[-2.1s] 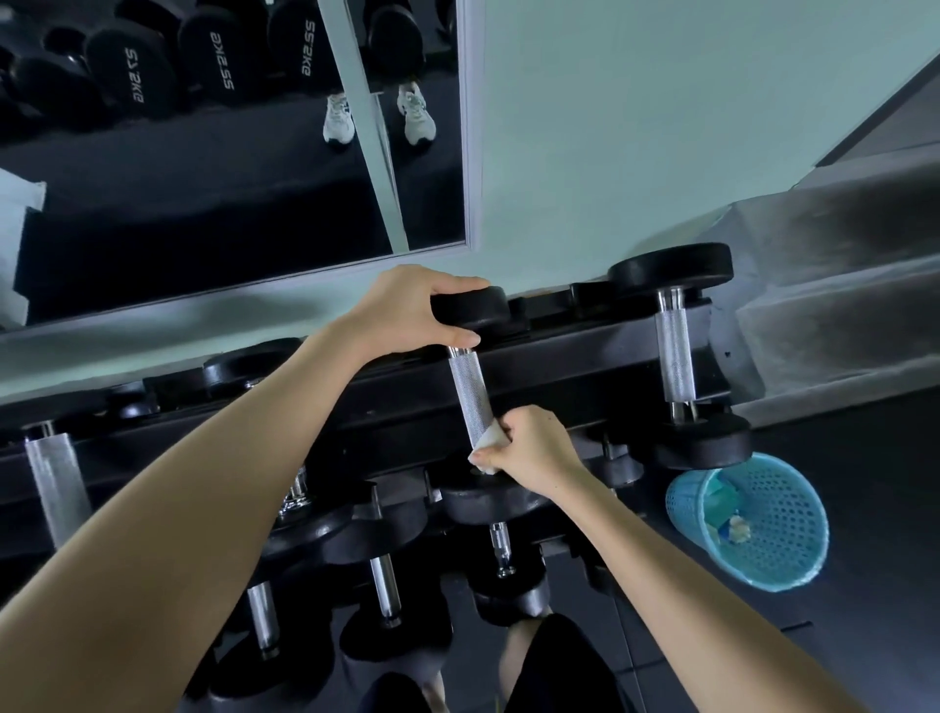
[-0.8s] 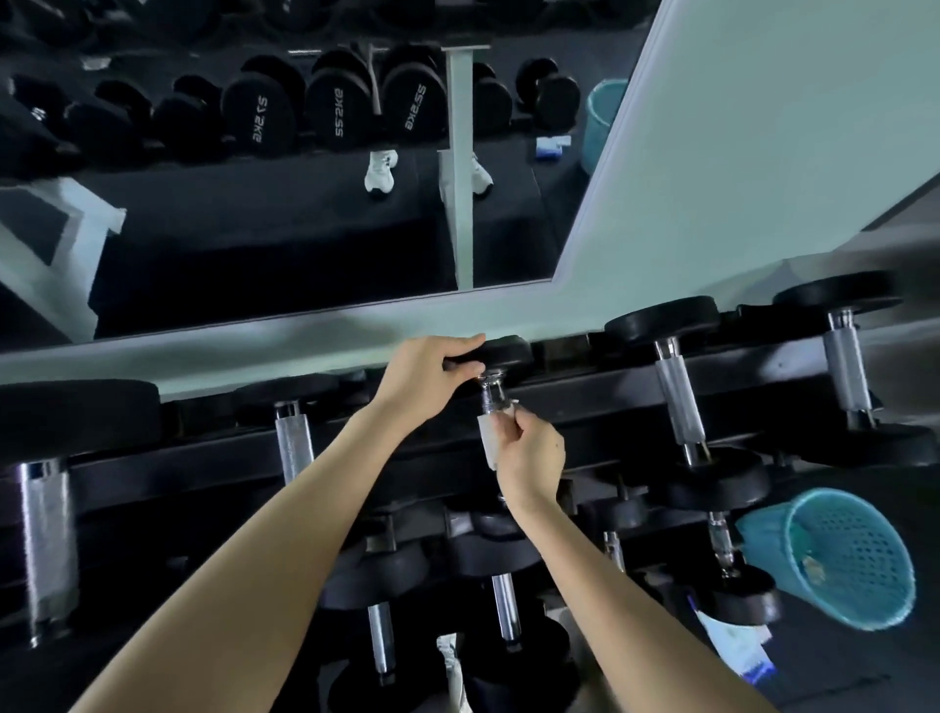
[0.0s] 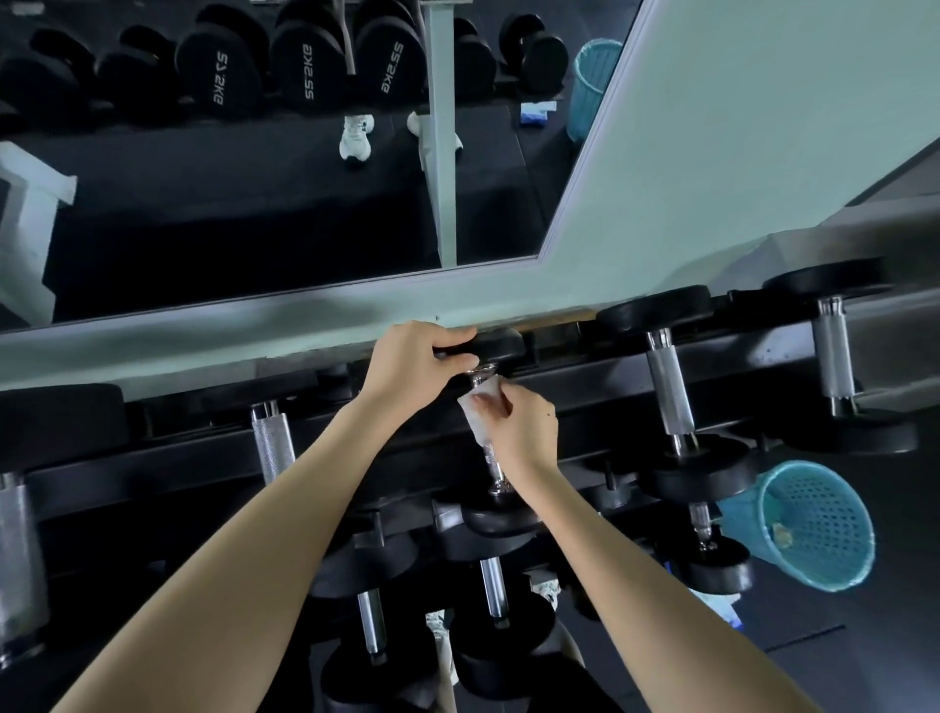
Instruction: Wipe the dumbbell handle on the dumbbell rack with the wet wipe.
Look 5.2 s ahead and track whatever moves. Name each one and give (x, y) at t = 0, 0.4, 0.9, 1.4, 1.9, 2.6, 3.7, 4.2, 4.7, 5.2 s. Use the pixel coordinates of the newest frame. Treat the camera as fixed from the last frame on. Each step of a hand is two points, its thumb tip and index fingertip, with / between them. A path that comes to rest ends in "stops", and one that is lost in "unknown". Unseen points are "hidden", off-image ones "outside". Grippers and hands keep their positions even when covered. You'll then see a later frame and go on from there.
white wet wipe: (480, 407) (499, 466) (493, 458) (489, 396) (495, 457) (485, 424) (495, 412) (493, 411) (510, 467) (504, 469)
left hand: (474, 357)/(473, 329) (474, 359)/(473, 328) (473, 358)/(472, 329) (475, 358)/(472, 329) (475, 354)/(472, 326) (476, 424)/(480, 425) (500, 394)/(501, 396) (492, 386)/(496, 407) (518, 451)/(508, 454) (519, 462)/(513, 463)
right hand: (477, 390)/(485, 412) (487, 480)/(498, 479) (482, 436)/(492, 454) (477, 381)/(493, 407) (484, 468)/(510, 476) (489, 416)/(499, 405) (540, 429)/(541, 471) (536, 429)/(533, 470) (573, 430)/(542, 440) (574, 433)/(541, 445)

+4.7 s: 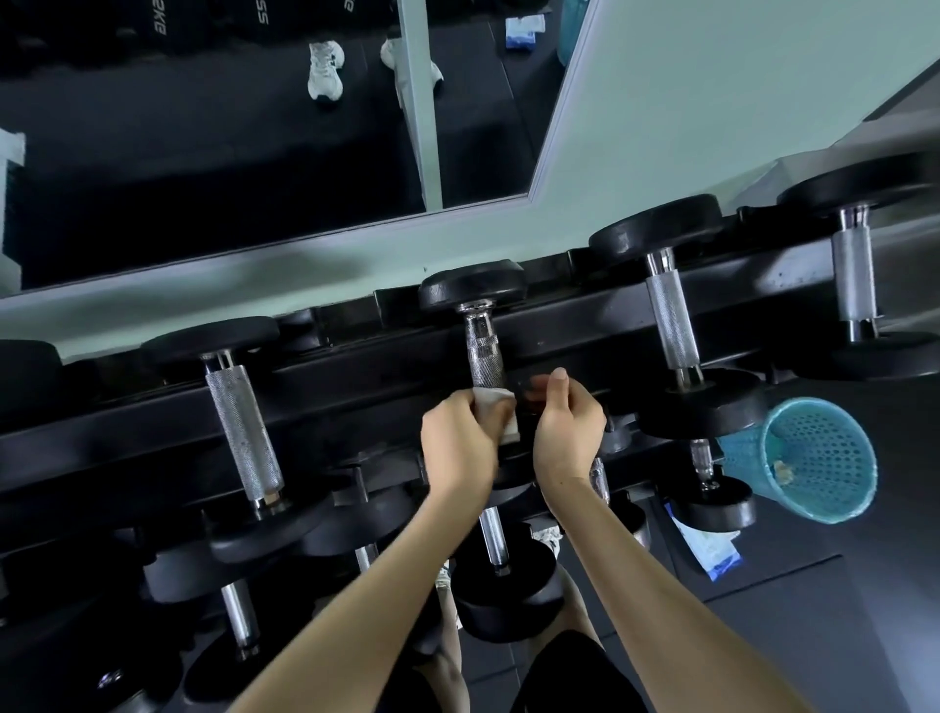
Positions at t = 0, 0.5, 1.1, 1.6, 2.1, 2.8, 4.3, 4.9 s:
white wet wipe: (498, 412) (492, 415) (492, 400) (479, 335) (487, 410) (428, 476) (223, 397) (216, 378)
left hand: (506, 394)/(496, 398) (507, 406)/(501, 408) (503, 376)/(481, 366) (484, 308)/(474, 332) (507, 404)/(498, 411) (433, 447)/(453, 459) (198, 334)/(207, 317) (202, 331)/(211, 314)
right hand: (566, 369)/(532, 382) (566, 372)/(532, 387) (560, 374)/(530, 390) (549, 376)/(528, 402) (550, 379)/(531, 406) (423, 482)/(421, 462) (216, 401)/(246, 371) (209, 364)/(225, 376)

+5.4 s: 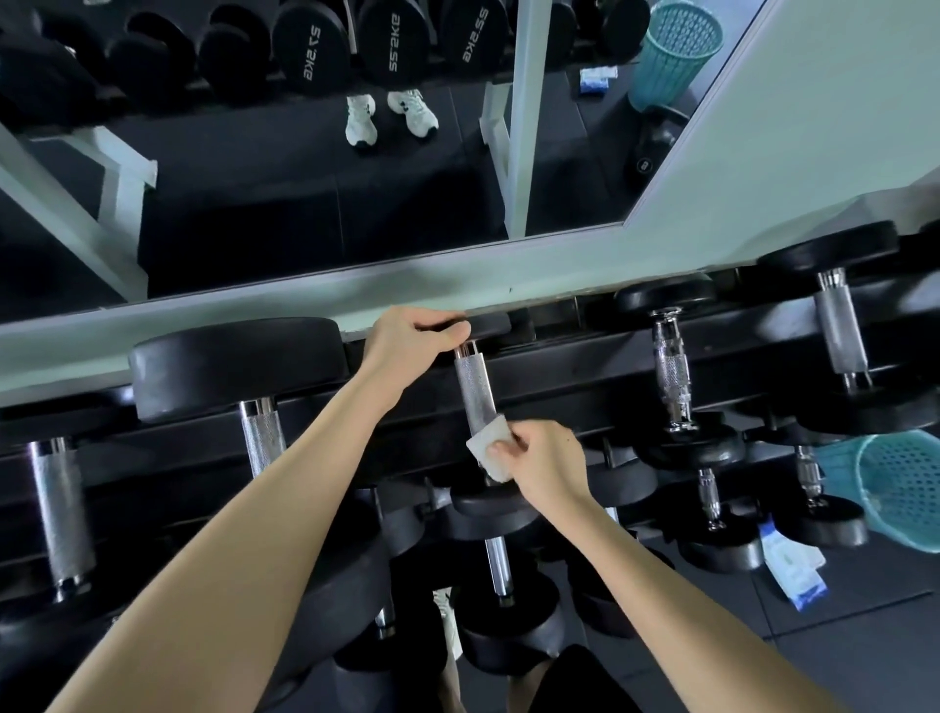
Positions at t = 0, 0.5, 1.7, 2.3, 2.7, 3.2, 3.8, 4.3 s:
white wet wipe: (491, 447) (470, 422) (492, 359) (461, 367) (484, 442) (463, 373) stops
left hand: (469, 324)/(466, 311) (441, 337)/(449, 317) (486, 315)/(490, 288) (468, 328)/(463, 304) stops
right hand: (497, 441)/(509, 458) (465, 420)/(458, 409) (496, 354)/(497, 343) (466, 351)/(463, 362) (485, 437)/(494, 453) (466, 374)/(474, 376) (466, 352)/(485, 376) (459, 359)/(465, 376)

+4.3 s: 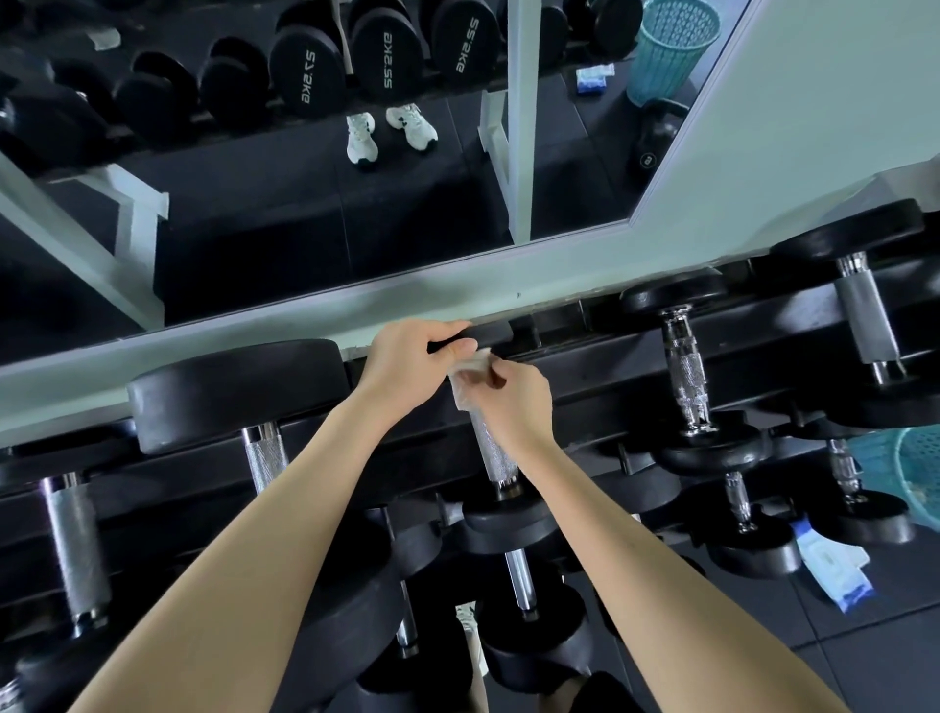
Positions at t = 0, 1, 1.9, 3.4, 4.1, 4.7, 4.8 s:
white wet wipe: (468, 379) (498, 449) (477, 418) (383, 517) (253, 448) (261, 450) (262, 448)
left hand: (471, 340)/(468, 316) (466, 346)/(487, 315) (459, 326)/(460, 322) (239, 388)/(256, 363) (187, 430)/(177, 359) stops
right hand: (462, 372)/(469, 389) (500, 450)/(502, 462) (479, 411)/(476, 429) (391, 506)/(387, 496) (253, 435)/(268, 453) (255, 434)/(273, 446) (248, 436)/(266, 449)

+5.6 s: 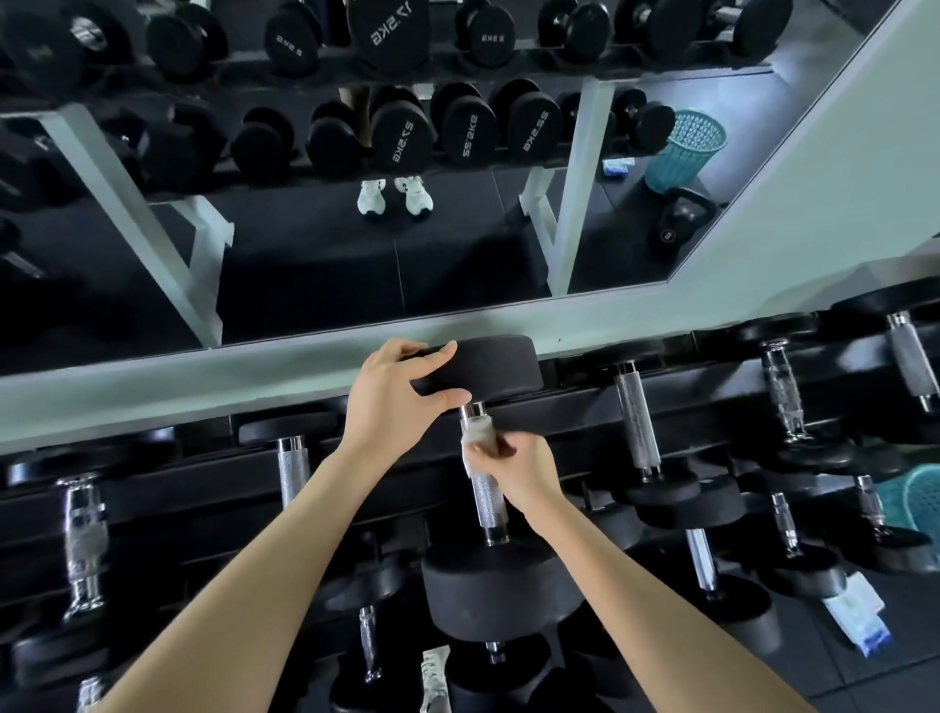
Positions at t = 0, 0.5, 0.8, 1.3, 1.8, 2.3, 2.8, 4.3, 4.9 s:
white wet wipe: (479, 440) (495, 473) (479, 423) (476, 425) (476, 423) (486, 490) (477, 487) (477, 440) (486, 486)
left hand: (466, 388)/(453, 338) (463, 391)/(452, 340) (464, 391)/(453, 338) (464, 390)/(453, 339) (465, 389)/(452, 338) (466, 388)/(453, 338) (431, 390)/(427, 369) (475, 411)/(467, 419) (494, 471)/(481, 488)
right hand: (465, 446)/(481, 464) (483, 479)/(482, 472) (472, 419)/(469, 419) (475, 415)/(463, 417) (468, 434)/(468, 423) (476, 514)/(481, 504) (480, 487)/(468, 466) (530, 481)/(520, 494) (533, 484)/(520, 491)

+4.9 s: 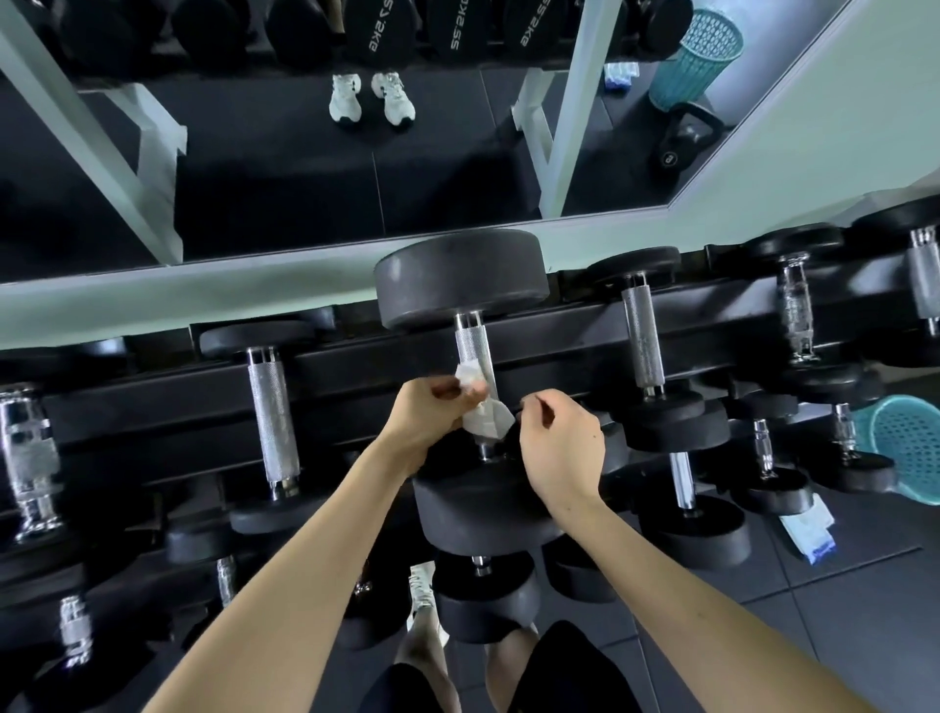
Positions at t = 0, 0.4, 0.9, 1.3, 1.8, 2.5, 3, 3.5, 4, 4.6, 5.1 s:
white wet wipe: (482, 404) (492, 438) (489, 437) (483, 405) (475, 348) (433, 424) (307, 391) (268, 399) (269, 383) (257, 397) (266, 467)
left hand: (491, 388)/(477, 407) (515, 429)/(478, 435) (509, 434)/(473, 432) (502, 375)/(477, 390) (479, 318)/(492, 333) (458, 399)/(446, 412) (256, 402)/(276, 411) (214, 335)/(224, 312) (250, 327)/(251, 310) stops
right hand: (534, 401)/(520, 408) (535, 402)/(521, 404) (579, 402)/(560, 398) (580, 401)/(556, 398) (568, 399)/(545, 399) (499, 401)/(486, 389) (313, 397)/(309, 410) (253, 395)/(279, 386) (260, 379)/(276, 382) (247, 388)/(254, 413) (271, 452)/(280, 476)

